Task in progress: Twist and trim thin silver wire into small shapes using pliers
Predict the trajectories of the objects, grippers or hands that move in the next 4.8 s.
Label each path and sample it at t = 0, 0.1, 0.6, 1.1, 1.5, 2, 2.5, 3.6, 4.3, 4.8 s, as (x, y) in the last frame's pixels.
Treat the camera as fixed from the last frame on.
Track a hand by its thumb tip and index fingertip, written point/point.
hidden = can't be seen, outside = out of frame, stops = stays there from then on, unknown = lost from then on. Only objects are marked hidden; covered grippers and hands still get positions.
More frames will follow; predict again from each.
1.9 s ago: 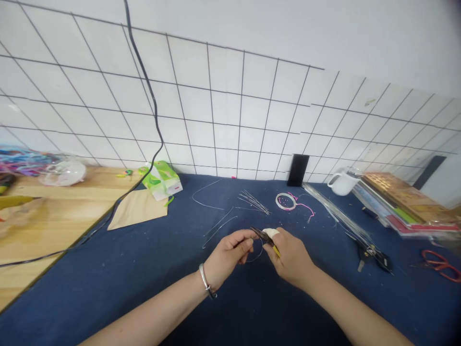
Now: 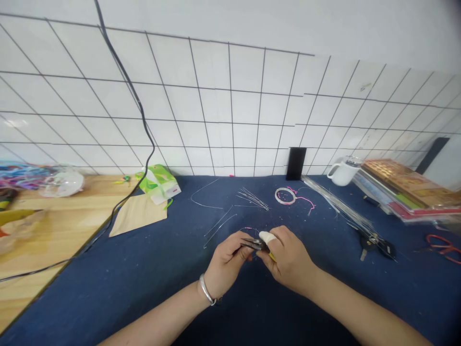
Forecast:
yellow-handled pliers: (264, 247) (263, 247) (263, 247) (260, 241) stops
left hand: (252, 246)/(258, 249) (252, 245)/(258, 251) (251, 245)/(255, 253) (250, 241)/(253, 248) (249, 240)/(252, 246) (249, 241)/(250, 251) (250, 239)/(253, 244) (250, 240)/(253, 245) (251, 241)/(253, 245) (248, 238)/(251, 245)
right hand: (262, 253)/(262, 239) (262, 253)/(263, 241) (264, 248)/(265, 247) (263, 243)/(263, 241) (257, 248)/(262, 251) (257, 249)/(262, 253) (264, 239)/(265, 240) (264, 241)/(265, 242) (267, 237)/(266, 238) (254, 249)/(259, 252)

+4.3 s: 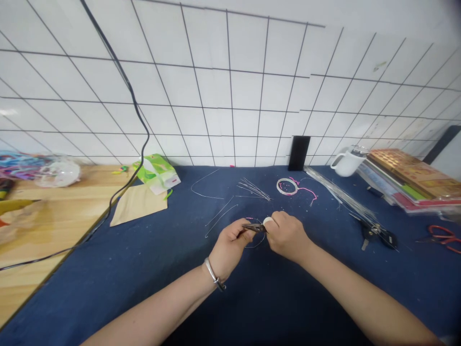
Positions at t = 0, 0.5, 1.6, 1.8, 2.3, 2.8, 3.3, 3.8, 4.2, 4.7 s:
right hand: (269, 227)/(269, 228) (256, 239)/(262, 242) (269, 226)/(269, 228) (259, 237)/(266, 241) (254, 241)/(260, 244) (254, 241)/(258, 240) (255, 239)/(263, 241) (264, 233)/(264, 232) (262, 235)/(264, 236) (267, 230)/(267, 231)

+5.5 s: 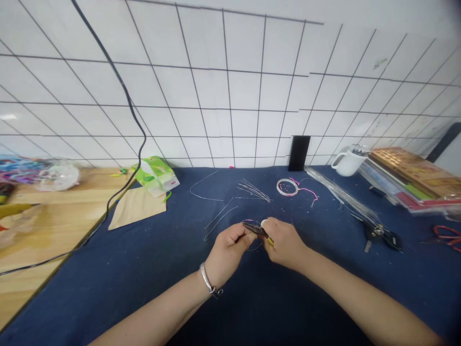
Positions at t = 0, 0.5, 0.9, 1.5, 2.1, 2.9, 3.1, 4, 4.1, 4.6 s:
right hand: (264, 236)/(265, 237) (254, 244)/(259, 244) (255, 240)/(263, 243) (255, 242)/(263, 244) (269, 235)/(268, 236) (263, 240)/(264, 242) (255, 247)/(258, 251) (268, 235)/(267, 236) (266, 236)/(267, 238) (269, 232)/(268, 234)

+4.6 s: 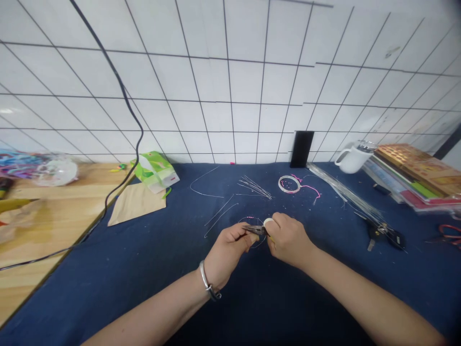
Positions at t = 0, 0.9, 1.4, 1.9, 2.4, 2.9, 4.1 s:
right hand: (270, 231)/(269, 233) (260, 240)/(263, 242) (271, 228)/(272, 231) (255, 246)/(259, 246) (259, 239)/(265, 243) (270, 236)/(270, 237) (266, 239)/(267, 240)

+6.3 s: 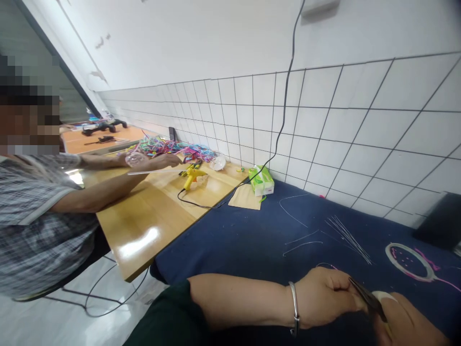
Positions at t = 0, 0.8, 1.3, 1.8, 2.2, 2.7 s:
yellow-handled pliers: hidden hidden hidden (379, 309) (378, 306) outside
thin silver wire loop with pink beads: hidden (331, 283) (329, 281) (350, 287) (349, 289) (355, 296)

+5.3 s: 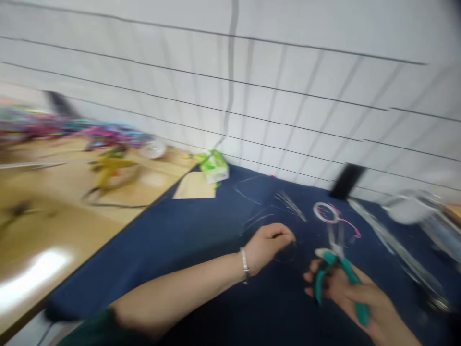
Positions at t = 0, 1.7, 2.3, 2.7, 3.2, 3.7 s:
thin silver wire loop with pink beads: (285, 249) (301, 248) (291, 243) (295, 247) (300, 251) (300, 251)
green-handled pliers: (338, 258) (326, 263) (309, 243) (317, 227) (339, 245) (329, 261)
left hand: (296, 240)/(299, 244) (310, 253)/(312, 258) (295, 231)/(297, 227) unknown
right hand: (347, 294)/(323, 259) (314, 278)/(299, 267) (290, 269)/(308, 237) (310, 244)/(326, 214) (327, 264)/(332, 234) (316, 289)/(307, 252)

